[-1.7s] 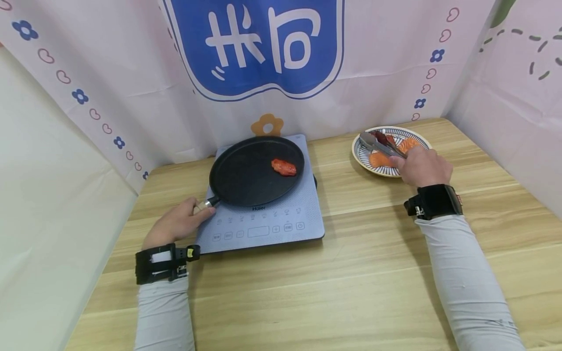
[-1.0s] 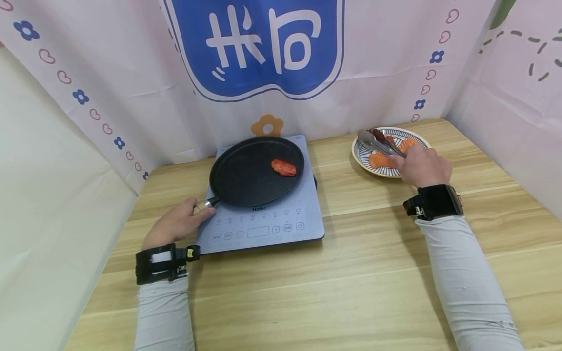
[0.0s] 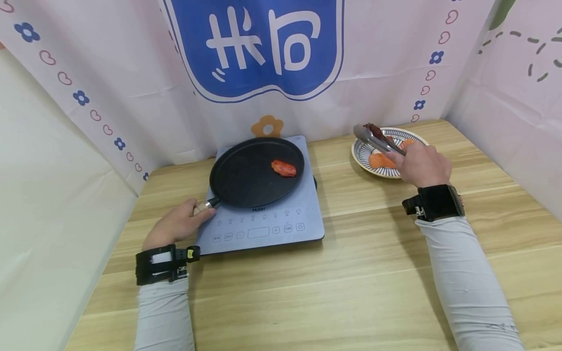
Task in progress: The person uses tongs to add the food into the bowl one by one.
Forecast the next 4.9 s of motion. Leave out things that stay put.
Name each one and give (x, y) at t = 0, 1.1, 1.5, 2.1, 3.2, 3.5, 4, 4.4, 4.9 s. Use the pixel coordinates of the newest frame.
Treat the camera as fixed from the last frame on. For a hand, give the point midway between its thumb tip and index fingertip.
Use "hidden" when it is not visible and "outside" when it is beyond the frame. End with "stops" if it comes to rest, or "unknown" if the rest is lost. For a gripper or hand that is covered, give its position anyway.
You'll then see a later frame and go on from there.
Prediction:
metal tongs: (383, 143) (379, 139) (375, 137) (370, 135) (350, 134) (343, 136) (332, 141) (322, 150) (312, 162)
round red meat piece: (368, 129) (362, 122) (357, 118) (352, 116) (321, 109) (313, 112) (302, 119) (291, 129) (279, 145)
right hand: (388, 160) (382, 157) (379, 155) (372, 152) (357, 156) (353, 158) (344, 163) (334, 170) (324, 179)

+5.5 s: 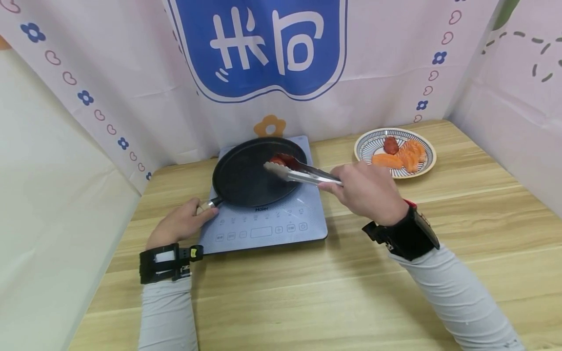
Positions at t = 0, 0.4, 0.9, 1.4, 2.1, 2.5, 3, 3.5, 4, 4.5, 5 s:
metal tongs: (308, 175) (306, 181) (306, 184) (306, 185) (306, 185) (305, 183) (307, 181) (310, 178) (314, 174) (320, 168) (331, 160)
round red meat piece: (278, 162) (277, 171) (278, 176) (278, 178) stops
right hand: (320, 188) (319, 194) (320, 196) (320, 198) (319, 198) (317, 195) (320, 191) (322, 189) (328, 187) (336, 182) (344, 176)

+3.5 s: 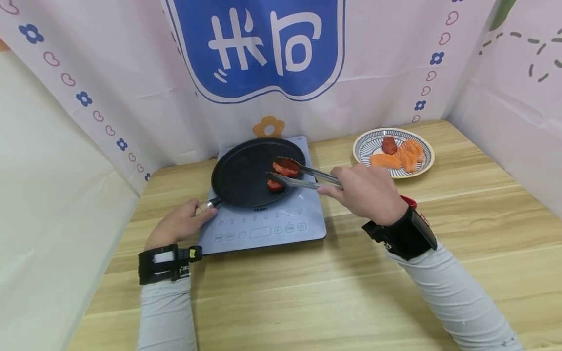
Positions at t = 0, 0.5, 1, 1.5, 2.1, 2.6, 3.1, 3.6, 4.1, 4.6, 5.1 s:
metal tongs: (308, 178) (313, 174) (319, 168) (330, 160) (347, 149) (357, 146) (367, 145) (381, 141) (390, 143) (398, 147) (404, 149)
right hand: (320, 189) (326, 187) (334, 181) (342, 176) (357, 167) (365, 163) (368, 156) (386, 160) (395, 162) (401, 164) (407, 167)

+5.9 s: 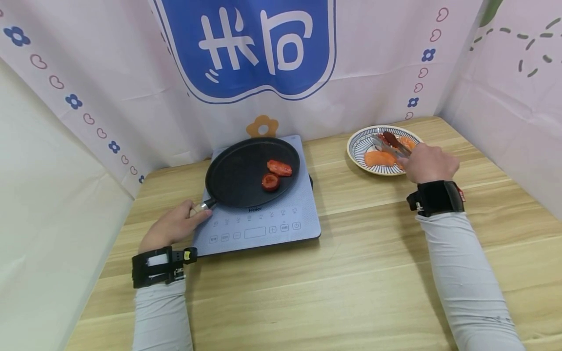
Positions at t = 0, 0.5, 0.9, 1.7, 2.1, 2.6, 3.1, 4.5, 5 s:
metal tongs: (397, 148) (394, 148) (394, 148) (397, 146) (394, 146) (389, 146) (386, 144) (376, 140) (369, 138)
oblong red meat piece: (384, 139) (383, 140) (384, 138) (385, 137) (379, 141) (373, 142) (368, 137) (356, 132) (348, 130)
right hand: (397, 165) (396, 167) (396, 166) (399, 164) (400, 164) (394, 165) (390, 162) (381, 160) (375, 157)

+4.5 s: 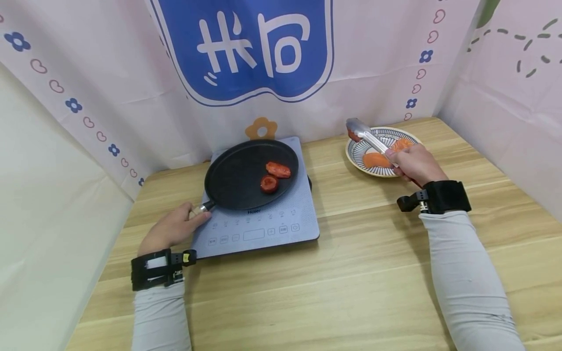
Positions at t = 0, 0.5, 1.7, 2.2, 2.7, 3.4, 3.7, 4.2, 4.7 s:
metal tongs: (374, 141) (367, 140) (348, 139) (338, 141) (325, 143) (314, 143) (311, 143) (304, 150) (297, 158)
oblong red meat piece: (354, 134) (346, 132) (326, 133) (316, 136) (303, 140) (290, 140) (286, 141) (279, 147) (273, 156)
right hand: (379, 161) (374, 158) (355, 158) (347, 161) (339, 164) (329, 166) (326, 166) (321, 172) (315, 179)

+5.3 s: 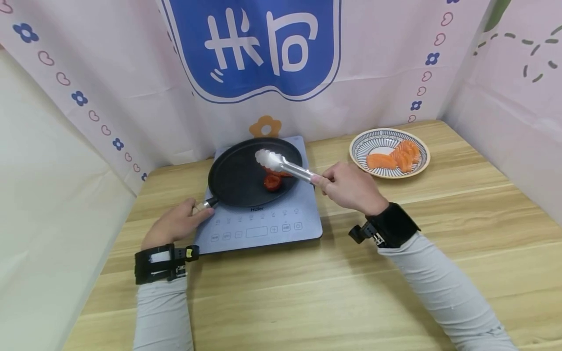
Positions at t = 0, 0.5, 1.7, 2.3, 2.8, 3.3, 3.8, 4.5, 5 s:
metal tongs: (294, 170) (286, 181) (279, 193) (279, 194) (279, 194) (278, 194) (277, 192) (276, 189) (278, 188)
oblong red meat piece: (272, 170) (264, 181) (257, 193) (257, 193) (256, 193) stops
right hand: (309, 187) (303, 197) (296, 208) (296, 208) (295, 208) (295, 208) (295, 208) (292, 206) (296, 203)

